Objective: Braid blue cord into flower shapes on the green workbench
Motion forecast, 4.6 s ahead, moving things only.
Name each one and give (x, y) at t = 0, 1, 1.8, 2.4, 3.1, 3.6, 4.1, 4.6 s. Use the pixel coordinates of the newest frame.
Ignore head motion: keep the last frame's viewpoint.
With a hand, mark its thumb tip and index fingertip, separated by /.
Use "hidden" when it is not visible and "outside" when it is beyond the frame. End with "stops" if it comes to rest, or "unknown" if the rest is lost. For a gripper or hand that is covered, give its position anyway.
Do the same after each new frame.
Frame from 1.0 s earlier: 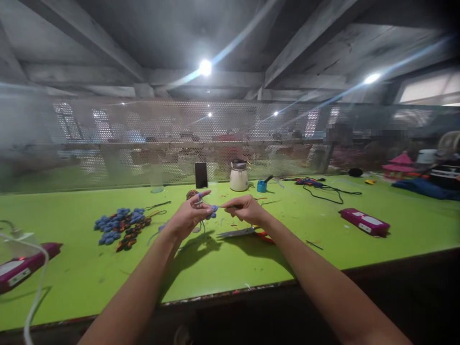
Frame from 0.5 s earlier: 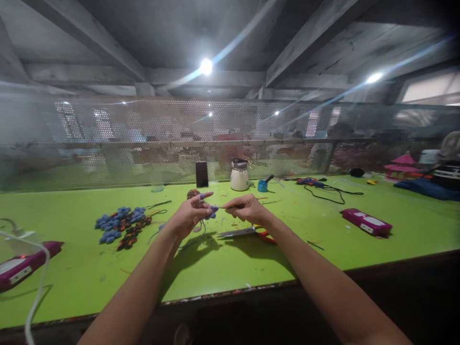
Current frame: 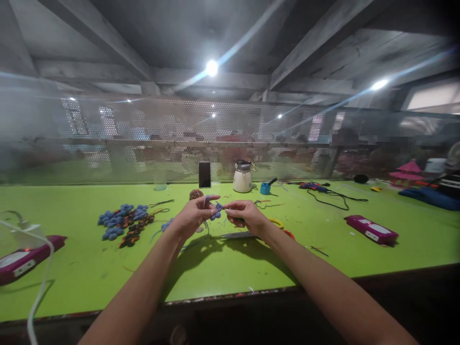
crochet hook with dark green handle: (230, 210) (231, 218) (233, 219) (229, 216) (228, 216) (229, 220) (227, 219) (228, 213)

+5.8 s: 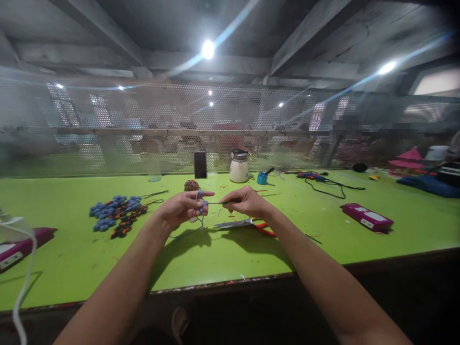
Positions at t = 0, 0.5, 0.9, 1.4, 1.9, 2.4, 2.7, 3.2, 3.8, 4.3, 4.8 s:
small blue yarn flower in progress: (203, 208) (203, 206) (202, 206) (201, 205) (202, 204) (204, 202) (206, 202) (211, 202) (201, 196) (200, 196) (206, 196)
crochet hook with dark green handle: (226, 202) (224, 202) (223, 201) (223, 201) (223, 203) (219, 201) (220, 201) (220, 207) (220, 194) (217, 199) (219, 193)
left hand: (204, 206)/(213, 194) (204, 206)/(212, 193) (205, 206)/(212, 193) (204, 204)/(211, 190) (205, 205)/(213, 188) (207, 199)/(214, 188) (210, 201)/(214, 188) (212, 201)/(218, 184) (202, 193)/(210, 179) (203, 194)/(202, 189) (207, 195)/(201, 194)
right hand: (224, 207)/(219, 204) (222, 207)/(217, 205) (220, 206)/(217, 203) (221, 204)/(217, 201) (221, 207)/(218, 203) (219, 201)/(216, 200) (217, 202)/(211, 192) (214, 202)/(213, 199) (219, 198)/(215, 194) (217, 201)/(214, 199) (219, 195)/(216, 194)

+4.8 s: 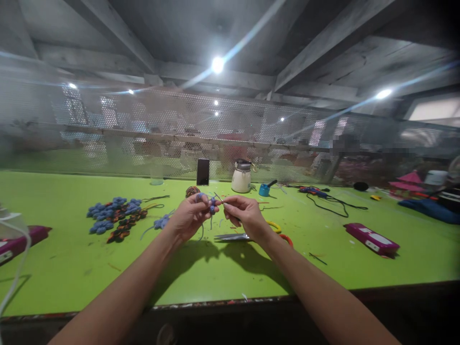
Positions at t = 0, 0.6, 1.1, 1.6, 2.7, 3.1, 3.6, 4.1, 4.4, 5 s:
small blue yarn flower in progress: (212, 205) (214, 205) (213, 210) (213, 211) (210, 208) (209, 208) (211, 210) (213, 216) stops
crochet hook with dark green handle: (225, 203) (227, 203) (224, 206) (224, 204) (228, 207) (229, 203) (228, 206) (223, 214) (225, 216) (222, 208)
left hand: (213, 204)/(207, 203) (215, 201)/(212, 188) (218, 204)/(211, 187) (217, 204)/(212, 188) (212, 206)/(212, 200) (210, 204)/(210, 198) (214, 206)/(213, 198) (219, 213)/(203, 180) (216, 210)/(211, 178) (217, 208)/(210, 186)
right hand: (226, 206)/(222, 203) (226, 205)/(223, 203) (224, 208)/(221, 206) (224, 207)/(222, 205) (225, 209)/(220, 209) (228, 205)/(225, 205) (225, 209)/(221, 209) (220, 213)/(216, 211) (219, 210)/(220, 212) (222, 208)/(223, 210)

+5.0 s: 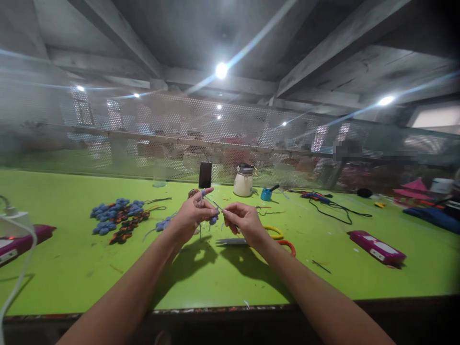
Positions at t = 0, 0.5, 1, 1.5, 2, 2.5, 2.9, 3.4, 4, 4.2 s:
left hand: (220, 211)/(213, 190) (217, 213)/(215, 193) (213, 211)/(214, 189) (213, 211)/(216, 190) (220, 217)/(223, 194) (220, 212)/(220, 189) (210, 207)/(215, 189) (221, 220)/(224, 194) (211, 207)/(214, 184) (210, 209)/(216, 187)

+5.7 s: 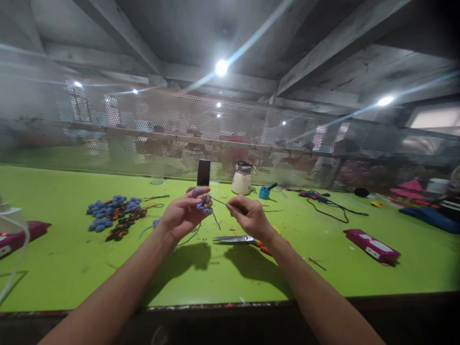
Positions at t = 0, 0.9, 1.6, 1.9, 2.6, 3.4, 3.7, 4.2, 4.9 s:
small blue yarn flower in progress: (204, 206) (215, 216) (210, 213) (213, 217) (217, 208) (212, 215) (209, 214) (206, 218) (205, 217)
crochet hook with dark green handle: (230, 205) (230, 216) (228, 203) (228, 212) (231, 208) (228, 213) (226, 207) stops
left hand: (203, 202)/(208, 190) (218, 213)/(210, 176) (214, 209)/(210, 180) (221, 210)/(204, 176) (221, 210)/(211, 176) (219, 209)/(204, 179) (217, 208)/(205, 182) (214, 210)/(208, 181) (213, 210)/(210, 181)
right hand: (228, 209)/(227, 210) (225, 205)/(226, 208) (229, 206)/(228, 208) (226, 206)/(226, 209) (229, 204)/(223, 196) (226, 207)/(220, 200) (226, 209)/(221, 205) (226, 209)/(222, 209) (225, 208)/(221, 209)

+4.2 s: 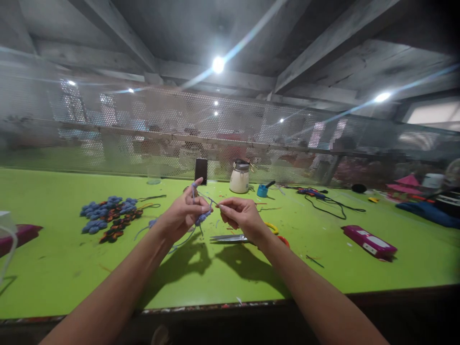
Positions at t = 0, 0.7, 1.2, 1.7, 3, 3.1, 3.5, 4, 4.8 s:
small blue yarn flower in progress: (201, 218) (200, 217) (194, 213) (201, 216) (212, 218) (212, 219) (211, 222) (212, 210) (213, 207)
crochet hook with dark green handle: (221, 207) (221, 208) (221, 206) (224, 202) (222, 211) (222, 211) (222, 216) (224, 209) (224, 203)
left hand: (209, 210)/(203, 180) (208, 210)/(205, 179) (201, 205)/(203, 178) (209, 209)/(213, 190) (218, 216)/(210, 184) (218, 218)/(210, 183) (214, 220)/(210, 180) (214, 210)/(205, 179) (217, 210)/(209, 182)

